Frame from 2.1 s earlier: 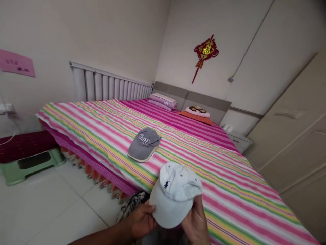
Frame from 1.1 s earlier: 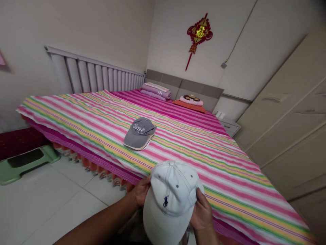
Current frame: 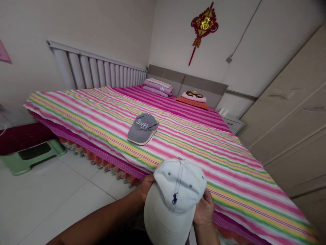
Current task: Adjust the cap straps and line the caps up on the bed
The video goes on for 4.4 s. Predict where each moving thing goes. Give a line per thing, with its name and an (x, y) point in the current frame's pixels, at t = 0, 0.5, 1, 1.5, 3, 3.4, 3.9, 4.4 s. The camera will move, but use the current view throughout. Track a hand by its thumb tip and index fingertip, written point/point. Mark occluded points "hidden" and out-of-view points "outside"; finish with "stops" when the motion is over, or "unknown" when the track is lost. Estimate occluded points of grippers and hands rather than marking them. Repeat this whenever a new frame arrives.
white baseball cap: (174, 199) (179, 196) (181, 191) (175, 195) (168, 213) (165, 215) stops
left hand: (159, 180)/(176, 183) (155, 174)/(174, 178) (158, 189)/(174, 169) (155, 157)/(166, 165) (168, 182)/(170, 176) (166, 180)/(169, 177) (168, 178)/(169, 182) (169, 180)/(170, 183)
right hand: (201, 185)/(195, 183) (205, 188)/(197, 186) (202, 197)/(202, 191) (206, 208)/(192, 182) (217, 203)/(199, 192) (216, 198)/(200, 188) (189, 185)/(190, 192) (187, 184)/(191, 193)

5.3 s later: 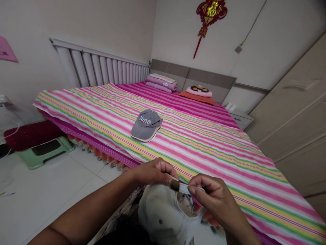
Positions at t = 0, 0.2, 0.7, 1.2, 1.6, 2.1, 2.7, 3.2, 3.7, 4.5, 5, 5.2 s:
white baseball cap: (171, 217) (170, 218) (169, 213) (167, 215) (168, 216) (167, 218) (167, 218) (166, 217) stops
left hand: (177, 184)/(178, 184) (176, 184)/(177, 184) (180, 180)/(178, 176) (179, 191)/(181, 179) (180, 189)/(182, 179) (182, 190)/(183, 182) (181, 190)/(183, 182) (181, 190)/(184, 181) (180, 190)/(184, 180) (179, 188)/(182, 177) (178, 188)/(179, 177) (178, 188)/(177, 178)
right hand: (188, 186)/(189, 194) (187, 185)/(189, 193) (186, 180)/(188, 190) (187, 180)/(189, 190) (187, 182)/(188, 193) (185, 183)/(188, 194) (185, 184)/(188, 192) (184, 183)/(187, 192) (183, 183)/(185, 192) (184, 181)/(184, 190) (181, 181)/(181, 188) (182, 182)/(184, 190)

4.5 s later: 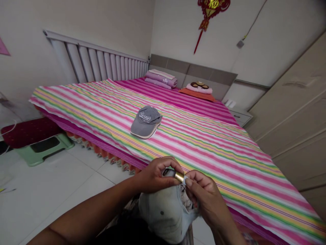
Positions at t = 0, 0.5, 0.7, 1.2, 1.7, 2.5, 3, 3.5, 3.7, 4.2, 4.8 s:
white baseball cap: (166, 211) (164, 210) (165, 210) (163, 211) (163, 211) (161, 210) (162, 210) (162, 210) (162, 211) (159, 210) (160, 207)
left hand: (180, 183)/(182, 173) (178, 183)/(179, 173) (178, 183)/(178, 173) (179, 184)/(178, 174) (178, 183)/(178, 173) (177, 182)/(177, 172) (177, 182)/(176, 173) (178, 182)/(177, 173) (177, 184)/(177, 174) (173, 168)/(172, 174) (168, 164)/(167, 167)
right hand: (185, 176)/(185, 185) (182, 176)/(182, 183) (183, 177)/(184, 185) (181, 177)/(184, 186) (180, 176)/(181, 182) (180, 176)/(180, 182) (180, 175)/(180, 183) (179, 176)/(180, 183) (178, 176)/(179, 185) (174, 180)/(173, 171) (175, 180)/(177, 182)

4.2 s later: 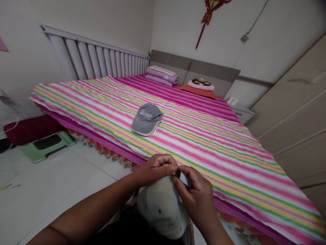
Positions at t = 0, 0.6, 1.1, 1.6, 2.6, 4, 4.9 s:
white baseball cap: (161, 207) (162, 204) (161, 201) (177, 206) (197, 225) (189, 222) (190, 219)
left hand: (175, 165)/(174, 171) (169, 161)/(169, 164) (170, 164)/(164, 168) (174, 162)/(172, 165) (200, 173)/(195, 174) (193, 169)/(189, 175) (194, 175)/(186, 174)
right hand: (176, 177)/(175, 168) (177, 177)/(179, 179) (190, 187)/(181, 188) (206, 178)/(204, 184) (202, 187)/(198, 175) (192, 184)/(192, 185) (201, 179)/(202, 194)

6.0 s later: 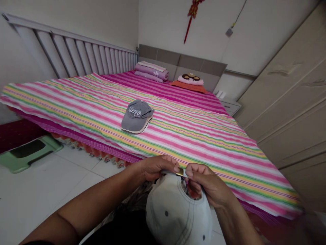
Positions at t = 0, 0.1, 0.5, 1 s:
white baseball cap: (178, 210) (178, 210) (179, 209) (174, 196)
left hand: (179, 171)/(177, 173) (179, 172)/(176, 173) (179, 172)/(177, 172) (168, 153)/(169, 157)
right hand: (186, 170)/(191, 180) (186, 170)/(191, 180) (186, 169)/(190, 178) (200, 176)/(191, 175)

